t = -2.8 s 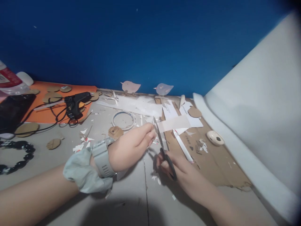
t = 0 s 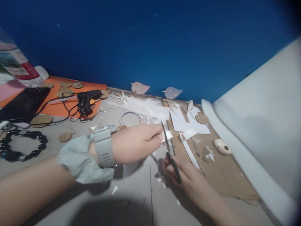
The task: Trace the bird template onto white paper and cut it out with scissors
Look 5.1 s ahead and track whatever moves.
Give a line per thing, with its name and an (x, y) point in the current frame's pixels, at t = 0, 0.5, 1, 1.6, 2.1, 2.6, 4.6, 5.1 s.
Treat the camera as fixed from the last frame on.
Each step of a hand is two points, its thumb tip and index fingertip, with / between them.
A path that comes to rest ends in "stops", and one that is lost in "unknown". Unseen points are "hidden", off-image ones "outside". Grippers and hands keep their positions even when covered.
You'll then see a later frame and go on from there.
black-handled scissors: (169, 153) (195, 146) (173, 161) (188, 133) (192, 134) (197, 137) hidden (174, 149)
short white paper strip: (167, 135) (167, 135) (167, 135) (164, 140) (168, 141) (174, 139) (175, 136) (170, 138)
left hand: (162, 135)/(155, 144) (170, 158)/(166, 166) (161, 139)/(155, 142) (160, 147)/(155, 139) (160, 142)/(158, 138) (161, 136)/(156, 137) (155, 131)/(155, 137) (166, 142)/(167, 144)
right hand: (166, 161)/(169, 173) (174, 157)/(175, 152) (176, 173)/(174, 175) (175, 139)/(177, 135) (178, 139)/(182, 139) (180, 141)/(184, 141) unknown

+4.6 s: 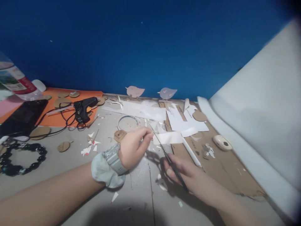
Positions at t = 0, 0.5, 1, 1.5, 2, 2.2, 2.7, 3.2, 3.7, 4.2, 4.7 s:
black-handled scissors: hidden (171, 150) (183, 141) (172, 135) (172, 133) (172, 134) (188, 132) (174, 137) (171, 149) (184, 140) (174, 141)
short white paper strip: (168, 137) (164, 139) (164, 139) (164, 139) (162, 141) (163, 142) (168, 140) (165, 141) (166, 144) (175, 142) (162, 126)
left hand: (151, 133)/(151, 140) (161, 144)/(163, 145) (160, 142)/(159, 143) (156, 145)/(154, 142) (157, 146)/(155, 143) (155, 144)/(155, 144) (156, 141)/(159, 140) (158, 141)/(159, 148) (162, 146)/(152, 156) (164, 147)/(163, 157) (149, 129)/(149, 139)

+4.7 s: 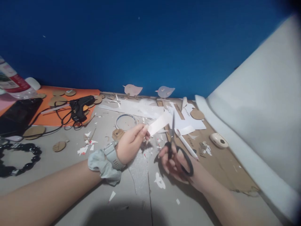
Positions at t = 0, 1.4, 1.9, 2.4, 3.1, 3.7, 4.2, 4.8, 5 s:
black-handled scissors: (172, 139) (197, 141) (195, 142) (195, 142) (177, 137) (166, 150) stops
short white paper strip: (159, 124) (176, 145) (174, 145) (174, 144) (156, 116) (167, 130) (170, 134) stops
left hand: (147, 127)/(147, 138) (162, 154)/(164, 158) (159, 151)/(160, 155) (161, 151)/(161, 154) (146, 126)/(148, 132) (157, 136)/(156, 142) (159, 140)/(158, 147) stops
right hand: (175, 149)/(161, 156) (175, 146)/(179, 149) (173, 146)/(179, 150) (173, 146)/(179, 152) (184, 144)/(163, 154) (161, 166)/(155, 171) (162, 166)/(164, 172) (162, 162)/(160, 171) (162, 161)/(160, 170)

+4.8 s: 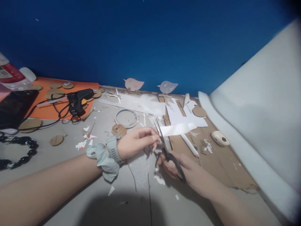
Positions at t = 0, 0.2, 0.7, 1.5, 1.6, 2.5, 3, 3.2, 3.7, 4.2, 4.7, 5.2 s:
black-handled scissors: (165, 148) (165, 148) (165, 147) (164, 146) (164, 146) (164, 146) (159, 171) (156, 183) (157, 182) stops
short white paper strip: (174, 130) (173, 130) (174, 129) (174, 130) (174, 130) (173, 130) (159, 149) (153, 163) (153, 158) stops
left hand: (161, 136)/(157, 144) (161, 136)/(157, 144) (160, 135)/(157, 143) (160, 135)/(157, 143) (160, 135)/(157, 143) (161, 137)/(160, 143) (152, 128)/(153, 136) (159, 155)/(154, 158) (158, 153)/(148, 153) stops
right hand: (163, 158)/(160, 167) (163, 158)/(161, 166) (163, 157)/(165, 167) (162, 157)/(161, 167) (162, 156)/(161, 166) (162, 155)/(160, 164) (167, 195)/(167, 201) (172, 211)/(170, 217) (170, 214)/(168, 216) (169, 214)/(168, 214) (169, 209)/(168, 213) (168, 208)/(169, 213)

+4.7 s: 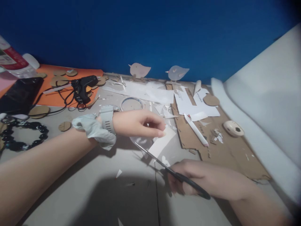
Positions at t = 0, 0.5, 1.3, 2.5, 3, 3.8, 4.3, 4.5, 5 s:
black-handled scissors: (164, 166) (163, 166) (165, 161) (168, 154) (170, 154) (170, 153) (171, 151) (170, 152) (173, 148)
short white paper strip: (162, 142) (161, 142) (163, 136) (165, 125) (165, 125) (165, 125) (165, 123) (165, 125) (167, 119)
left hand: (167, 135)/(156, 136) (167, 137)/(156, 138) (167, 130)/(158, 133) (167, 119)/(158, 123) (167, 119)/(159, 123) (166, 118)/(159, 122) (166, 117)/(158, 120) (166, 119)/(158, 123) (167, 110)/(158, 117)
right hand: (176, 192)/(175, 195) (175, 191)/(176, 196) (179, 188)/(180, 192) (179, 174)/(182, 183) (180, 176)/(183, 183) (178, 172)/(182, 180) (179, 168)/(184, 179) (179, 172)/(185, 181) (181, 166)/(184, 176)

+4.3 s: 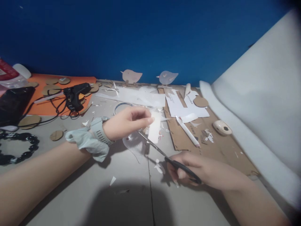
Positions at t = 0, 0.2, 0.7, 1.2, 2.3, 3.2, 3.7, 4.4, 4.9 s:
black-handled scissors: (163, 154) (163, 155) (165, 151) (167, 147) (194, 127) (189, 122) (173, 141) (163, 140) hidden
short white paper strip: (155, 127) (154, 130) (156, 123) (154, 116) (167, 135) (163, 127) (152, 114) (158, 120) (138, 105)
left hand: (155, 121)/(149, 125) (155, 124)/(148, 127) (155, 115)/(148, 122) (153, 109)/(144, 117) (160, 128)/(156, 135) (162, 131)/(156, 142) (150, 120)/(149, 131) (155, 127)/(154, 136) (138, 109)/(138, 119)
right hand: (170, 171)/(176, 181) (171, 175)/(177, 183) (172, 168)/(176, 178) (171, 163)/(174, 173) (174, 135)/(176, 141) (185, 133)/(176, 144) (196, 160)/(165, 168) (165, 161)/(164, 162) unknown

